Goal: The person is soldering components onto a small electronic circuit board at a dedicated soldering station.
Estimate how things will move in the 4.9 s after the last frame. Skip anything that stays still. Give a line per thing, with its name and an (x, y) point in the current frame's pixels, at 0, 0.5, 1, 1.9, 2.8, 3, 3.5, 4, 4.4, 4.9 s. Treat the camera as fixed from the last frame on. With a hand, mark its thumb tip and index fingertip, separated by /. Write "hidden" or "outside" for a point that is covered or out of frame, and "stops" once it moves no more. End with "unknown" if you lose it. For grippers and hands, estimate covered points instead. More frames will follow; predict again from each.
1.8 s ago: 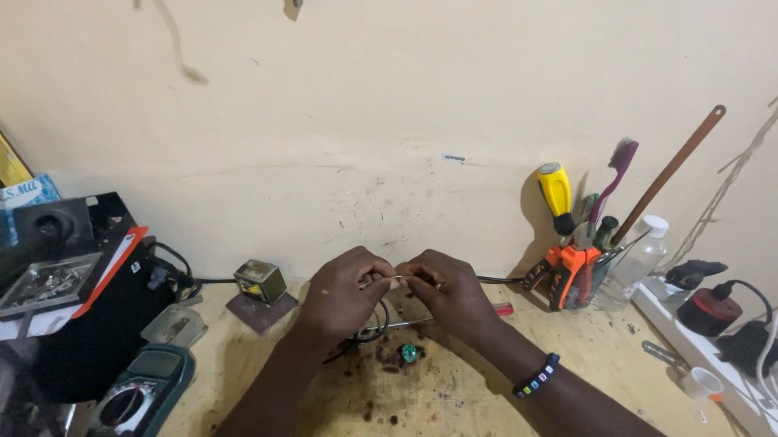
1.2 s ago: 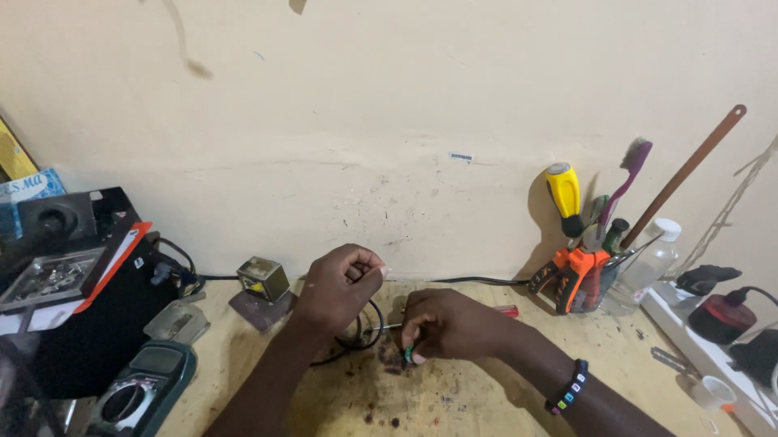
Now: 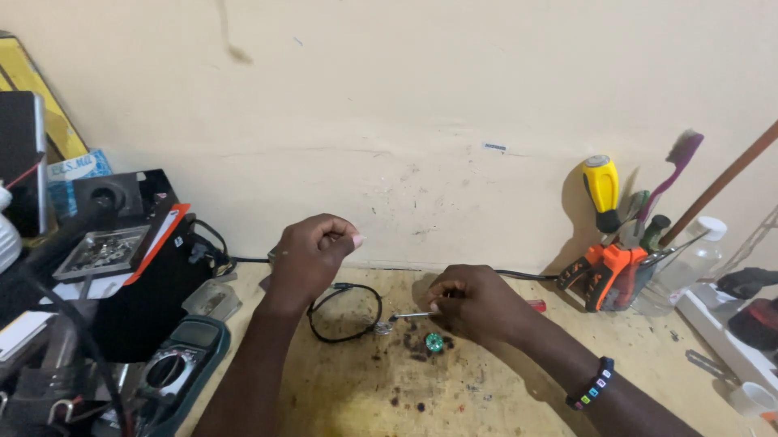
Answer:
black corded soldering iron: (75, 227) (75, 227) (75, 227) (75, 227) (75, 227) (75, 227) (63, 236) (287, 222) (325, 240) (324, 239)
small silver coil of solder: (383, 328) (383, 328) (393, 309) stops
left hand: (351, 240)/(359, 237) (363, 267)/(373, 271) (394, 292)/(395, 296) (391, 306)/(389, 305) (391, 312)/(387, 310) (393, 297)/(388, 288) (370, 268)/(368, 266) (363, 300)/(359, 301) (392, 298)/(385, 303) (397, 301)/(388, 310)
right hand: (436, 303)/(429, 302) (396, 306)/(400, 303) (414, 323)/(414, 285) (423, 315)/(424, 307) (414, 297)/(408, 293) (373, 254)/(365, 248) (81, 233)/(28, 219) (270, 194)/(273, 209) (298, 244)/(310, 248) (308, 250)/(309, 247)

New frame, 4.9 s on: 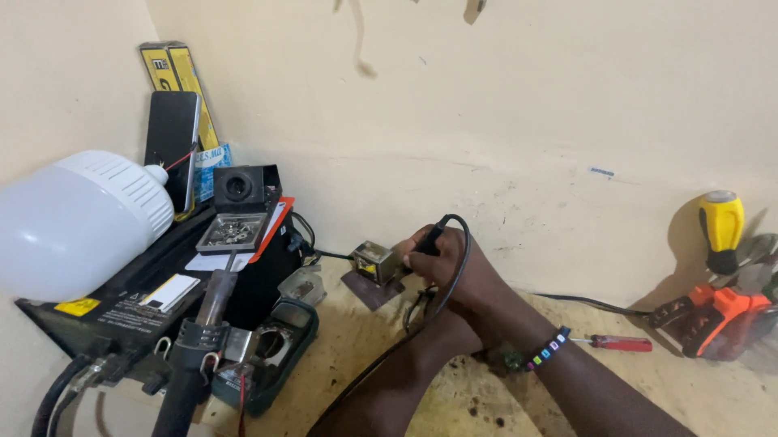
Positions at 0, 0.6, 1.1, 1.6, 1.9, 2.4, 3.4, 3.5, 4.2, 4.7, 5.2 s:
black corded soldering iron: (421, 248) (593, 274) (560, 289) (558, 293) (555, 295) (556, 297) (554, 298) (553, 297) (554, 297) (554, 297) (564, 295)
short thin wire: hidden (490, 288) (479, 298) stops
left hand: (474, 317)/(465, 325) (475, 287)/(481, 288) (466, 293)/(471, 296) (470, 294)/(468, 296) (472, 298)/(468, 298) (474, 296)/(468, 300) (471, 298)/(470, 297) (471, 298)/(471, 297) (473, 297)/(469, 298) (472, 300)/(471, 299) (466, 300)/(470, 299)
right hand: (409, 256)/(408, 253) (613, 258)/(604, 265) (553, 283)/(564, 284) (550, 290)/(559, 288) (545, 295)/(554, 290) (538, 297)/(546, 291) (539, 296)/(546, 292) (539, 296)/(545, 292) (538, 296)/(545, 293) (538, 297)/(544, 294) (551, 294)/(557, 291)

